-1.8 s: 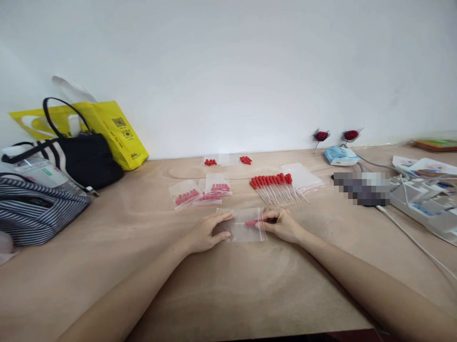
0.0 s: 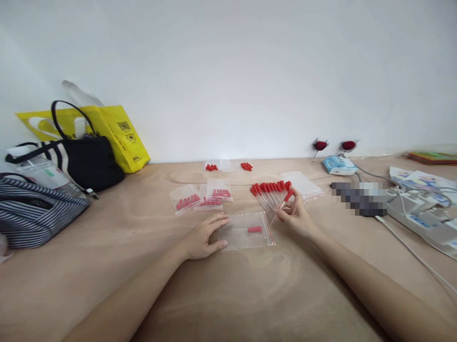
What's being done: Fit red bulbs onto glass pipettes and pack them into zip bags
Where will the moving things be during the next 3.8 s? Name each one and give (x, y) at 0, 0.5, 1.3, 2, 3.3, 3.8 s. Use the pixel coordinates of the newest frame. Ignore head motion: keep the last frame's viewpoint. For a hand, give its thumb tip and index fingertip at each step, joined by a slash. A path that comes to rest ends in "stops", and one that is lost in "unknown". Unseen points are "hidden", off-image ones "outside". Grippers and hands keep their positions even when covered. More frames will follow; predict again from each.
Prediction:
glass pipette with red bulb: (281, 206) (272, 212) (248, 227) stops
glass pipette with red bulb: hidden hidden hidden (268, 196) (260, 220) (246, 222)
right hand: (275, 209)/(284, 191) (275, 208)/(277, 209) (261, 223)/(259, 228) (260, 194)/(263, 192) (265, 219)/(269, 215) (259, 219)/(257, 221)

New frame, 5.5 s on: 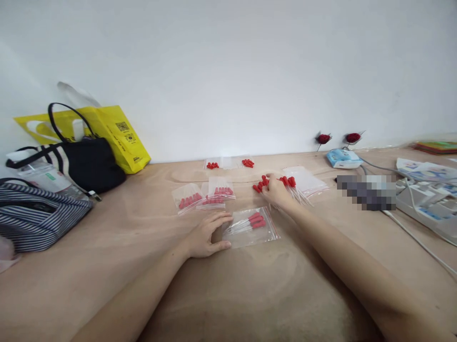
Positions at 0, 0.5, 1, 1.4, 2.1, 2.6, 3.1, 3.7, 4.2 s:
glass pipette with red bulb: (269, 189) (288, 204) (283, 210) (283, 212) (271, 222) (256, 229) (251, 230) stops
glass pipette with red bulb: hidden hidden hidden hidden hidden (263, 195) (263, 195) (260, 192) (288, 198)
right hand: (265, 189)/(265, 180) (285, 199)/(294, 186) (286, 204)/(289, 199) (285, 205)/(289, 201) (273, 221)/(275, 216) (271, 226)/(272, 224) (270, 211)/(274, 212) (259, 191)/(257, 186) (291, 194)/(298, 187)

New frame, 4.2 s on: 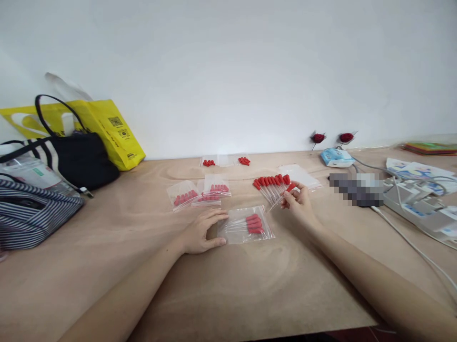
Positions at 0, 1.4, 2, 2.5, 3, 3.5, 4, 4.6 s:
clear zip bag: (248, 224) (246, 224) (248, 230) (251, 190) (236, 186) stops
clear zip bag: hidden hidden hidden hidden (298, 178) (298, 179) (280, 169) (204, 198)
glass pipette with red bulb: (283, 196) (244, 216) hidden hidden hidden hidden hidden hidden
left hand: (226, 242)/(230, 218) (225, 241)/(229, 216) (226, 244)/(232, 219) (223, 210)/(220, 193) (221, 209)/(219, 195) (220, 209)/(219, 195) (224, 203)/(226, 196) (216, 212)/(220, 203)
right hand: (285, 192)/(292, 185) (254, 210)/(256, 212) (255, 213)/(261, 215) (265, 182)/(259, 188) (245, 193)/(249, 197) (308, 184)/(314, 185) (276, 194)/(269, 194) (270, 198)/(269, 200)

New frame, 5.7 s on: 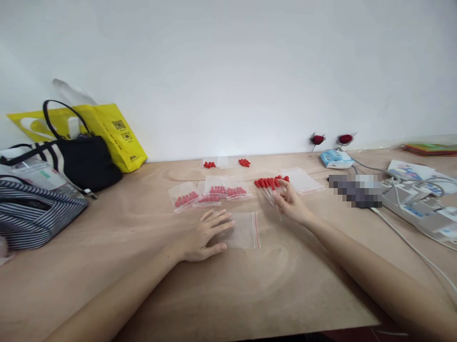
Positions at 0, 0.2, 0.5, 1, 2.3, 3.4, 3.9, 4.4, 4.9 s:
clear zip bag: (239, 231) (243, 228) (246, 225) (248, 225) stops
glass pipette with red bulb: (279, 195) (279, 203) (276, 205) (268, 212) (248, 227) stops
glass pipette with red bulb: hidden hidden hidden hidden (271, 192) (281, 204) (262, 215) (246, 222) (248, 224)
left hand: (227, 248)/(237, 225) (233, 244)/(239, 221) (235, 241)/(241, 218) (226, 241)/(232, 219) (229, 238)/(236, 222) stops
right hand: (272, 194)/(274, 183) (274, 204)/(283, 188) (271, 204)/(282, 193) (275, 205)/(279, 202) (268, 191)/(270, 193) (278, 201)/(287, 190) (268, 215)/(272, 211) (263, 219)/(261, 224) (262, 190)/(260, 189)

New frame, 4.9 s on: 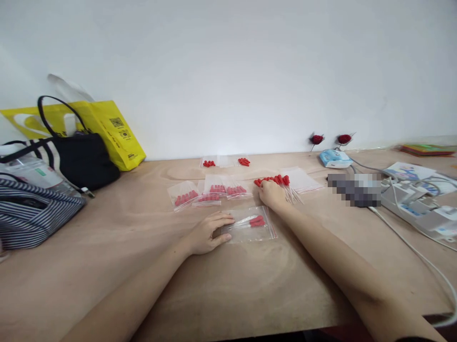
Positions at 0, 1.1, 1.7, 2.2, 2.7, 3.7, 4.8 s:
glass pipette with red bulb: (263, 190) (275, 203) (250, 219) (247, 219) (247, 219) (247, 219) hidden
glass pipette with red bulb: hidden hidden hidden hidden (273, 189) (277, 204) (252, 215)
right hand: (262, 189)/(260, 188) (277, 199)/(285, 197) (263, 214)/(262, 217) (270, 201)/(268, 201) (272, 187)/(273, 190) (276, 200)/(280, 202) (264, 212)/(262, 210)

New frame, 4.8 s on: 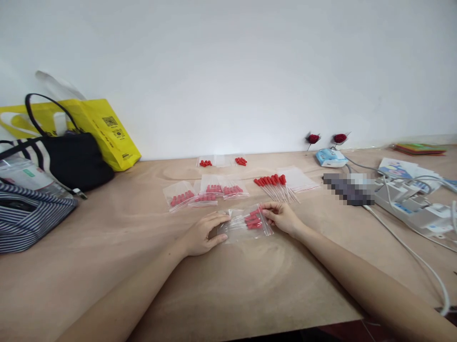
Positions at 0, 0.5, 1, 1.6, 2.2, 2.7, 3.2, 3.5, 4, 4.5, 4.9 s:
clear zip bag: hidden (247, 223) (247, 223) (247, 223) (247, 222) (247, 223) (246, 225) (248, 224) (252, 221) (254, 186) (247, 185)
glass pipette with red bulb: hidden hidden (287, 187) (285, 203) (279, 210) (266, 221) (250, 229) hidden hidden hidden hidden
right hand: (260, 212)/(259, 210) (264, 204)/(265, 206) (280, 178)/(283, 181) (287, 193)/(288, 191) (280, 202)/(285, 202) (270, 218)/(275, 218) (261, 231)/(262, 231) (264, 212)/(266, 218) (265, 205)/(266, 211) (261, 181)/(258, 182) (274, 188)/(275, 189)

